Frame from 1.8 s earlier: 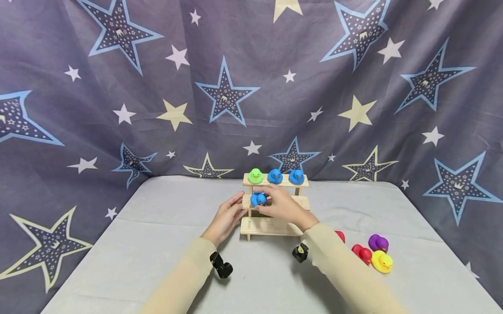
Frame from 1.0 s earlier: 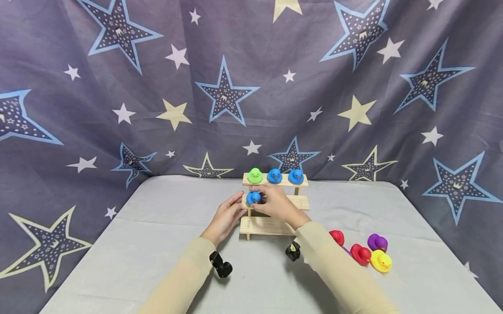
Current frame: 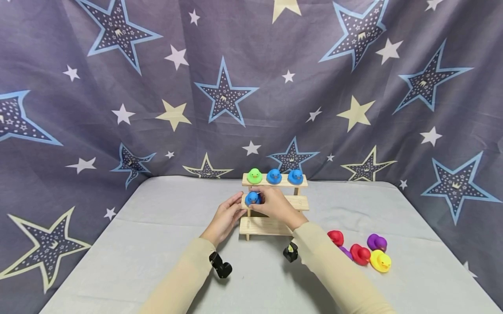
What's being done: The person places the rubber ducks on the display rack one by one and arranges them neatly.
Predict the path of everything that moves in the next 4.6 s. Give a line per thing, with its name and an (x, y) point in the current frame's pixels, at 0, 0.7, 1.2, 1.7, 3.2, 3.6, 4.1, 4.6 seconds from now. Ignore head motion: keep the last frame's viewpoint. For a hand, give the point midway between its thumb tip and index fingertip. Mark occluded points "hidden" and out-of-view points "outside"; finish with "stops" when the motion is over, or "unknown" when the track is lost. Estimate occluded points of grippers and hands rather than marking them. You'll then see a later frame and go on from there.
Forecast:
red rubber duck: (336, 238) (336, 238) (336, 238) (336, 238) (335, 237) (335, 236) (335, 236) (337, 226)
right hand: (245, 197) (262, 201) (287, 206) (305, 212) (321, 238) (321, 238) (321, 236) (324, 225)

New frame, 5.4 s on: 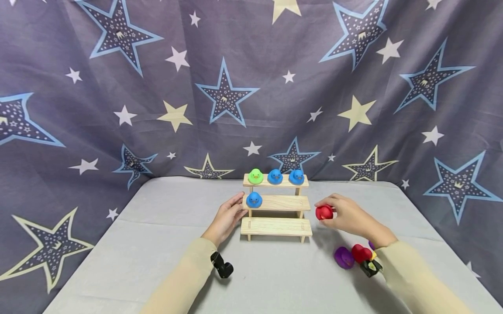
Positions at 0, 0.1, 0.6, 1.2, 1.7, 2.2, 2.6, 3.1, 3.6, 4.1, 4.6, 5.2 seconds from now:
red rubber duck: (324, 213) (320, 211) (295, 205) (279, 201) (277, 200) stops
right hand: (313, 213) (309, 211) (285, 206) (270, 203) (269, 201) (267, 200) (267, 199) (272, 199) (289, 205) (307, 212) (319, 223) (327, 251)

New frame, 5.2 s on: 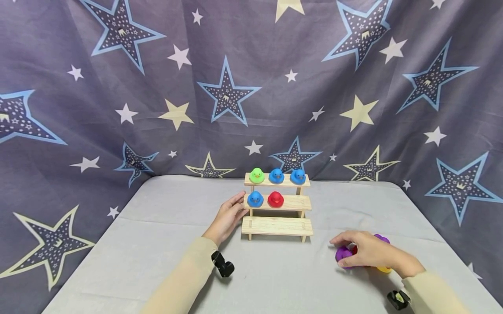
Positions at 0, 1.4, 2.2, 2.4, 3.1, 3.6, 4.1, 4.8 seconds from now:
purple rubber duck: (344, 256) (345, 254) (335, 223) (329, 217) (308, 203) (299, 201) stops
right hand: (329, 251) (331, 255) (321, 224) (317, 218) (298, 205) (291, 201) (289, 201) (293, 200)

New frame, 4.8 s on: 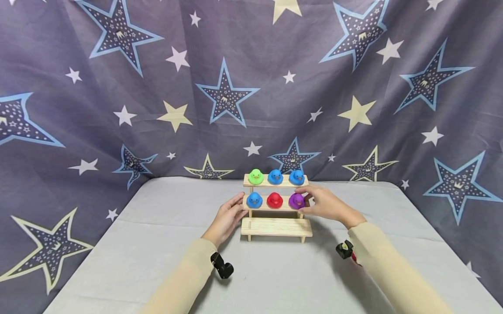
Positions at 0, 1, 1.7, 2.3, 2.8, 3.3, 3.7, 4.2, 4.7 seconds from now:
purple rubber duck: (379, 244) (379, 244) (379, 244) (378, 242) (378, 242) (378, 241) (377, 240) (372, 232) (357, 229)
right hand: (292, 201) (332, 211) (353, 224) (364, 239) (363, 241) (363, 240) (363, 240) (357, 233) (344, 230)

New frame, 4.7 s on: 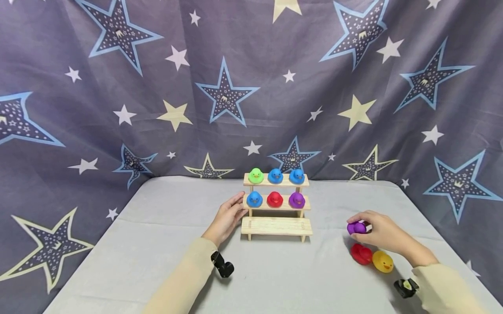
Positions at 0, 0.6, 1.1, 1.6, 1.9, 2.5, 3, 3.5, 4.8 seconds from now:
purple rubber duck: (357, 229) (324, 229) (294, 228) (271, 223) (260, 223) (255, 223) stops
right hand: (344, 229) (312, 230) (282, 229) (260, 224) (250, 222) (243, 223) (243, 224) (244, 223) (277, 228)

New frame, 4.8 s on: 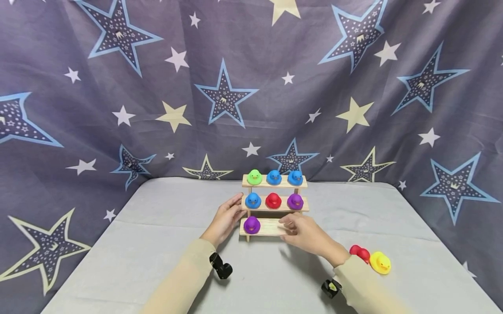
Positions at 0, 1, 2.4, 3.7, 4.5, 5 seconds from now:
red rubber duck: (360, 254) (360, 254) (359, 255) (337, 239) (299, 228) (279, 228)
right hand: (276, 229) (331, 238) (346, 254) (324, 238) (288, 227) (269, 226)

